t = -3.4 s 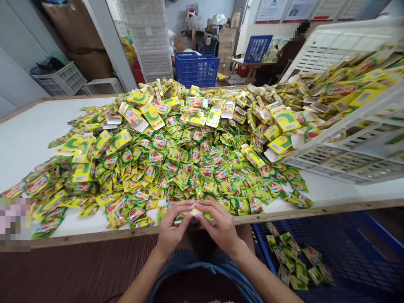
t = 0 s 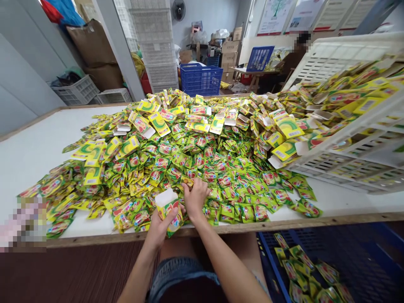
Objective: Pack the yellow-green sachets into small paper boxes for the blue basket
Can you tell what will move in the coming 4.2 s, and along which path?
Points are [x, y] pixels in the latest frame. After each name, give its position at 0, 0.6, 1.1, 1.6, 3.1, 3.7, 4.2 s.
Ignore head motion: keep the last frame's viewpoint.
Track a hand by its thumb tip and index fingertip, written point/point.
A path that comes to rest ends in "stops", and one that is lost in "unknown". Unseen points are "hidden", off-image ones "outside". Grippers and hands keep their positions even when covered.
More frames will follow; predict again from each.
small yellow-green paper box: [170, 211] [189, 212] [194, 211] [198, 213] [199, 215] hidden hidden
yellow-green sachet: [187, 183] [191, 202] [197, 205] hidden hidden hidden hidden
left hand: [177, 209]/[179, 204] [202, 215]/[199, 215] [207, 214]/[204, 209] [199, 215]/[186, 201] [194, 216]/[194, 207] [192, 215]/[194, 211] [191, 214]/[191, 206]
right hand: [186, 184]/[189, 182] [200, 201]/[192, 200] [200, 203]/[196, 201] [207, 215]/[205, 206] [206, 217]/[201, 212] [279, 178]/[278, 170] unknown

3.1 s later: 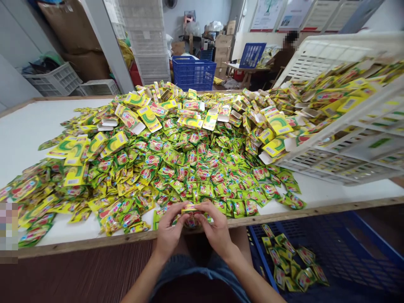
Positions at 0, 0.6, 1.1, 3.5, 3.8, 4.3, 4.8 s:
small yellow-green paper box: [274, 149] [274, 149] hidden [185, 227] [198, 220] [197, 219] [196, 212]
left hand: [187, 215]/[186, 205] [184, 214]/[186, 209] [183, 213]/[183, 205] [193, 225]/[196, 206] [210, 214]/[207, 210] [211, 221]/[206, 207] [206, 217]/[207, 203]
right hand: [198, 215]/[193, 211] [270, 173]/[269, 165] unknown

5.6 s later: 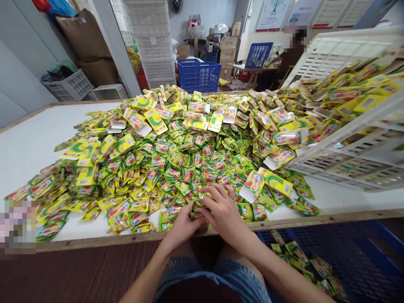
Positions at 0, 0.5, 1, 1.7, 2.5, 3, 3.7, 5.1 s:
small yellow-green paper box: [198, 215] [198, 211] [200, 213] [200, 216] [203, 211] [206, 207] [214, 214] hidden
small yellow-green paper box: [253, 185] [253, 185] [253, 185] [253, 185] [253, 185] [253, 185] [253, 185] [181, 265]
left hand: [209, 217]/[208, 207] [198, 212]/[190, 202] [194, 211]/[191, 199] [197, 211]/[199, 210] [203, 215]/[196, 200] [209, 207]/[200, 192] [216, 213]/[204, 194] [174, 282]/[199, 288]
right hand: [199, 207]/[199, 205] [209, 211]/[207, 204] [211, 213]/[205, 212] [205, 214]/[203, 214] [210, 216]/[205, 203] [212, 216]/[217, 198] [227, 220]/[227, 204] [174, 204]/[167, 208]

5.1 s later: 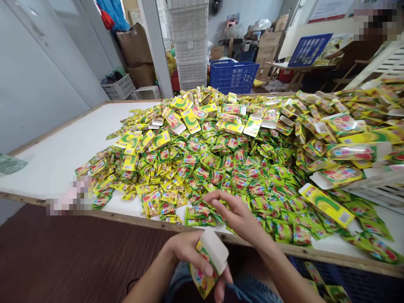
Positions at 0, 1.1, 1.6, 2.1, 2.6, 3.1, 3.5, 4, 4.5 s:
small yellow-green paper box: [208, 264] [172, 212] [202, 216] [211, 220] [220, 224] [228, 222] [228, 219] [230, 219] [229, 215]
yellow-green sachet: hidden [195, 196] [221, 193] [230, 203] [248, 204] [241, 210] [238, 208] [234, 206] hidden
left hand: [211, 278]/[234, 294] [177, 205]/[182, 199] [207, 207]/[208, 197] [221, 212]/[220, 203] [238, 221]/[232, 216] [252, 231]/[242, 222] [247, 228]/[242, 222] [250, 231]/[241, 220] [246, 228]/[241, 211]
right hand: [210, 202]/[202, 205] [202, 195]/[198, 190] [228, 199]/[230, 187] [243, 201]/[239, 196] [251, 208]/[256, 200] [251, 218]/[242, 208] [243, 215]/[238, 205] [235, 207]/[236, 204] [233, 223]/[233, 223]

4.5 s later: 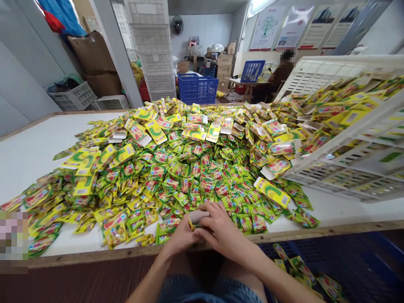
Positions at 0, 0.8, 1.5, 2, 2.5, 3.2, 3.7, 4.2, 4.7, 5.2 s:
small yellow-green paper box: [198, 222] [197, 225] [198, 229] [240, 247] hidden hidden hidden hidden hidden hidden
small yellow-green paper box: [273, 193] [273, 193] [273, 193] [273, 193] [269, 190] [134, 229] [95, 233] [91, 230] [161, 229] [174, 234]
yellow-green sachet: hidden hidden hidden hidden hidden hidden hidden [137, 223] [180, 207] [196, 210]
left hand: [211, 232]/[208, 215] [191, 225]/[192, 222] [194, 224]/[197, 222] [192, 231]/[190, 215] [200, 238]/[203, 234] [117, 220]/[126, 209] [71, 223]/[85, 212] [67, 219]/[79, 206] [170, 224]/[170, 210] [183, 226]/[184, 213]
right hand: [199, 230]/[199, 230] [206, 222]/[201, 219] [204, 224]/[202, 222] [247, 240]/[239, 235] [270, 195]/[281, 183] [157, 219]/[151, 222] [147, 213]/[144, 215] [134, 228]/[138, 222] [176, 205]/[179, 198] [203, 206]/[203, 206]

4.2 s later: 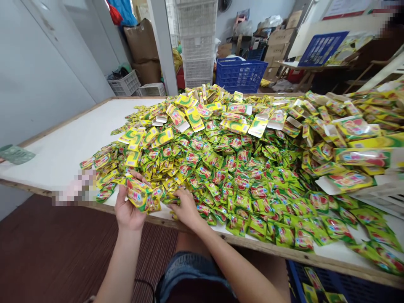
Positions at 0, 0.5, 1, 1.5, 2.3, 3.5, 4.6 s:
small yellow-green paper box: [140, 194] [198, 211] [213, 220] [222, 228] [231, 233] [247, 221] [242, 225]
yellow-green sachet: [170, 199] [215, 196] [231, 202] [239, 210] [240, 226] hidden hidden
left hand: [124, 181]/[132, 173] [206, 209]/[205, 196] [219, 214]/[218, 202] [226, 223]/[226, 215] [234, 234]/[233, 227] [255, 231]/[251, 224] [228, 227]/[231, 222]
right hand: [168, 202]/[172, 198] [212, 193]/[213, 187] [241, 201]/[238, 201] [243, 213]/[239, 209] [241, 220]/[238, 214] [245, 216]/[242, 218] [241, 229]/[237, 222]

